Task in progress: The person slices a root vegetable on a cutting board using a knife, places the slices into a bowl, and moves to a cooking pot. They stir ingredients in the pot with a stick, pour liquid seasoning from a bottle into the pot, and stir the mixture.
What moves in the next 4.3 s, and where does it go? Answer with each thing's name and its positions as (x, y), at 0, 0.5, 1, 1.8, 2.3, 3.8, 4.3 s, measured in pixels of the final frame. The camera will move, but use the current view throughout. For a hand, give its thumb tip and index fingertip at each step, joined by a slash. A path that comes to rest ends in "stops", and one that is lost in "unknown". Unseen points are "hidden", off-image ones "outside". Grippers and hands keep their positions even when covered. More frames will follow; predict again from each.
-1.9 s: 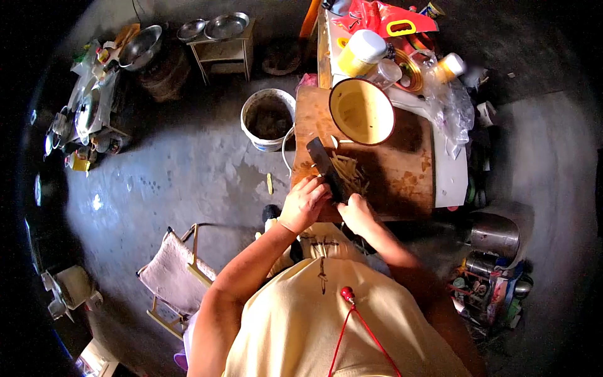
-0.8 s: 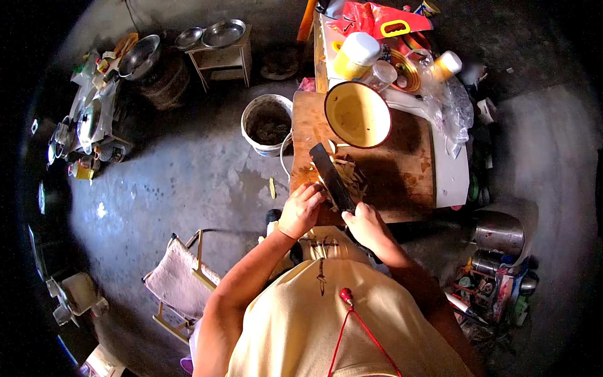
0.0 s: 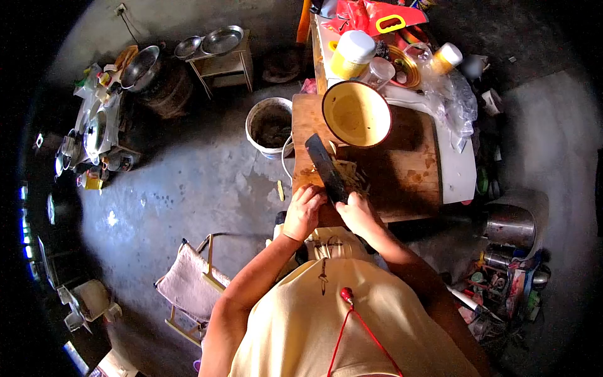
dark cleaver knife: (325, 166) (326, 187) (306, 170) (314, 178) (320, 181) (313, 175) (321, 177)
right hand: (337, 203)/(348, 204) (345, 220)/(354, 218) (329, 209)/(335, 205) (338, 209)/(347, 204) (341, 211)/(348, 207) (333, 215)/(340, 210) (342, 209)/(350, 206)

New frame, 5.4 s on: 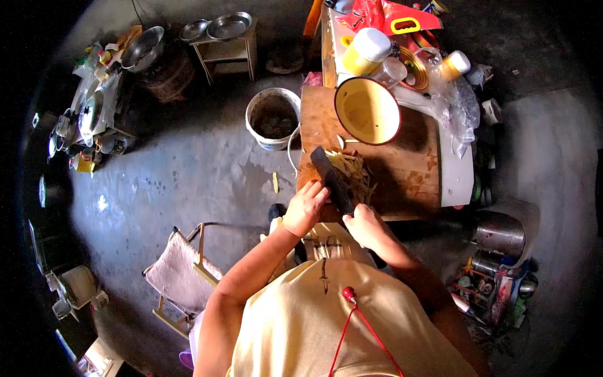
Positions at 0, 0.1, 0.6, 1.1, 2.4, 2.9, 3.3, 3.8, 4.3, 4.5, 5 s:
dark cleaver knife: (330, 177) (327, 172) (329, 171) (328, 176) (322, 171) (321, 167) (314, 166) (308, 171) (351, 165) (365, 164) (367, 162)
pile of pale vegetable strips: (351, 173) (351, 173) (351, 173) (351, 173) (351, 173) (351, 173) (351, 173) (351, 173) (381, 183) (361, 201) (357, 185)
left hand: (323, 201)/(327, 191) (323, 201)/(328, 191) (320, 201)/(326, 190) (318, 203)/(323, 192) (314, 205)/(319, 196) (312, 205)/(318, 196) (311, 201)/(314, 196) (301, 177)/(303, 165) (331, 153)/(369, 156) (346, 161)/(370, 163) (352, 168)/(372, 170)
right hand: (345, 215)/(355, 216) (340, 207)/(350, 205) (337, 208)/(347, 216) (340, 211)/(351, 218) (333, 210)/(342, 221) (331, 205)/(339, 216) (326, 206)/(333, 206) (340, 206)/(360, 184) (371, 197)/(369, 183) (384, 192)/(380, 190) (387, 190)/(386, 187)

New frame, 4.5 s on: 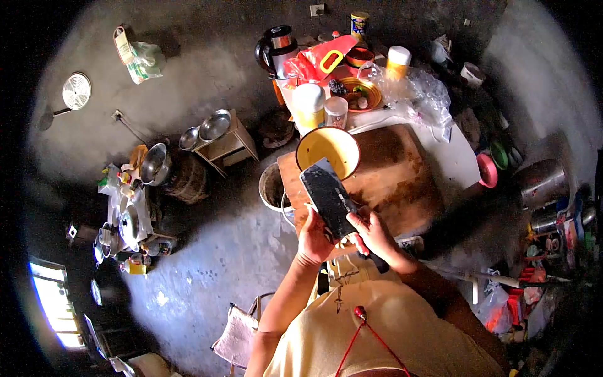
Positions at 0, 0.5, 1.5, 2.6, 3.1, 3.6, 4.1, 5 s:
dark cleaver knife: (331, 201) (336, 198) (319, 208) hidden (401, 179) stops
yellow enamel bowl: (328, 153) (328, 153) (328, 153) (328, 153) (328, 153) (327, 158) (259, 254) (276, 230)
pile of pale vegetable strips: (337, 231) (333, 220) (337, 212) (342, 216) (346, 214) (346, 214) (323, 217) (326, 217)
left hand: (310, 206)/(334, 198) (324, 208)/(343, 202) (315, 210)/(325, 204) (307, 203)/(317, 209) (321, 196)/(326, 186) (316, 176)/(320, 177) (253, 273)/(246, 267) (266, 252)/(261, 242)
right hand: (350, 216)/(352, 215) (357, 213)/(361, 210) (346, 216)/(353, 207) (404, 200)/(412, 189) (419, 197)/(423, 189) (364, 231)/(367, 196) (324, 244)/(316, 210) (336, 224)/(325, 208)

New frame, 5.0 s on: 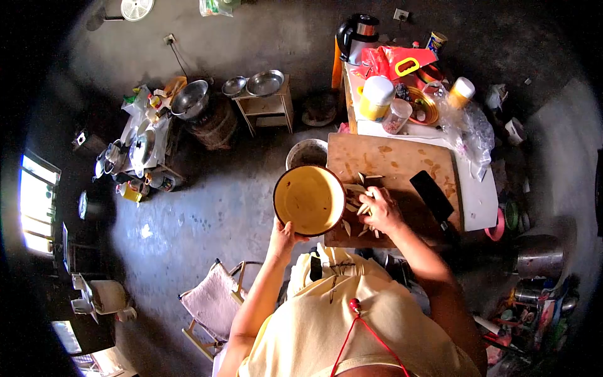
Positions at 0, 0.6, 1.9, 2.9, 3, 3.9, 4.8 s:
yellow enamel bowl: (309, 200) (324, 198) (307, 230) (312, 226) (310, 228) (244, 232) (143, 159)
pile of pale vegetable strips: (361, 205) (375, 200) (360, 212) (309, 225) (303, 226) (248, 239) (149, 165)
left hand: (290, 219)/(288, 207) (308, 213)/(304, 205) (296, 249)/(294, 237) (299, 240)/(298, 228) (296, 243)/(297, 232) (249, 255)/(255, 253) (152, 178)/(153, 176)
right hand: (365, 215)/(362, 196) (369, 201)/(365, 183) (370, 191)/(367, 186) (299, 219)/(301, 220) (294, 225)/(294, 224) (283, 206)/(278, 205) (186, 116)/(192, 117)

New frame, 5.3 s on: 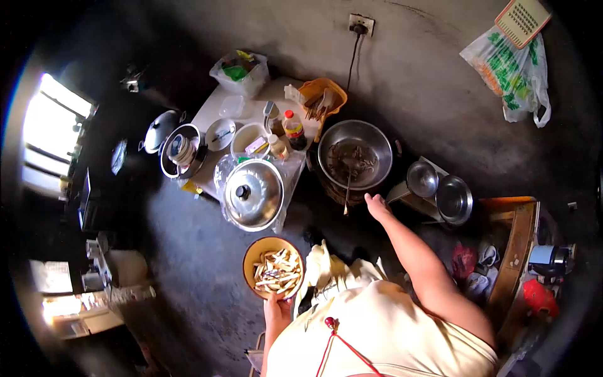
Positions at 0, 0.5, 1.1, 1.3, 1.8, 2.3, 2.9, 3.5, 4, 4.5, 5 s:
yellow enamel bowl: (273, 269) (260, 205) (258, 205) (261, 205) (262, 203) (258, 202) (252, 207) (257, 206) (255, 205) (258, 203) (262, 199)
pile of pale vegetable strips: (276, 271) (260, 208) (258, 209) (260, 208) (262, 206) (258, 206) (252, 211) (257, 209) (254, 208) (258, 207) (261, 203)
long-handled metal spatula: (348, 188) (354, 178) (370, 178) (346, 167) (363, 164) (347, 167) (354, 185) (359, 178) (367, 186) (354, 166) (341, 178)
left hand: (280, 294)/(279, 284) (251, 226)/(252, 218) (251, 226)/(250, 218) (253, 224)/(253, 215) (254, 226)/(255, 215) (249, 225)/(249, 214) (243, 229)/(243, 217) (247, 227)/(248, 217) (244, 226)/(245, 216) (246, 224)/(247, 215) (251, 221)/(252, 211)
right hand: (366, 195)/(378, 194) (364, 199)/(367, 205) (371, 191)/(367, 194) (354, 184)/(351, 188) (365, 174)/(367, 180) (356, 183)/(357, 186) (371, 201)/(374, 204) (377, 192)/(378, 195) (380, 185)/(377, 188) (361, 173)/(362, 177) (357, 195)/(356, 199)

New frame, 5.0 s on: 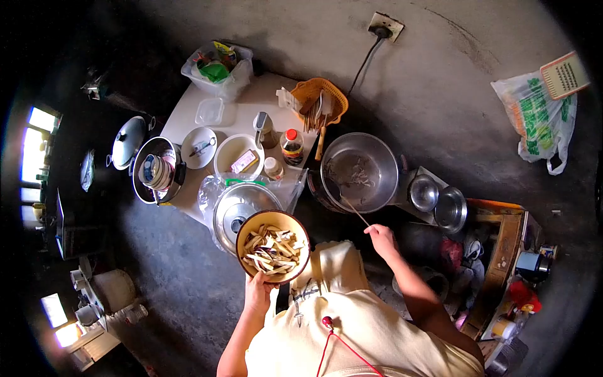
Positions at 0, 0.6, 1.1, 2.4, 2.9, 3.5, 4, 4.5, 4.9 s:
yellow enamel bowl: (272, 247) (274, 245) (275, 245) (316, 209) (358, 163) (308, 166) (281, 200) (244, 230) (244, 233)
pile of pale vegetable strips: (271, 250) (273, 248) (274, 248) (312, 212) (363, 188) (354, 180) (341, 175) (330, 176) (322, 179)
long-handled metal spatula: (353, 208) (356, 192) (365, 193) (387, 210) (383, 218) (373, 209) (365, 206) (357, 211) (360, 202)
left hand: (266, 275)/(263, 260) (267, 274)/(264, 257) (268, 273)/(263, 256) (302, 230)/(294, 215) (341, 183)/(341, 159) (301, 193)/(291, 180) (277, 228)/(273, 217) (246, 257)/(246, 248) (249, 260)/(249, 251)
right hand: (371, 227)/(369, 230) (365, 212)/(363, 214) (373, 205)/(376, 210) (390, 223)/(386, 226) (390, 236)/(386, 242) (379, 219)/(375, 224) (376, 206)/(376, 210) (376, 233)/(376, 235) (368, 216)/(374, 212)

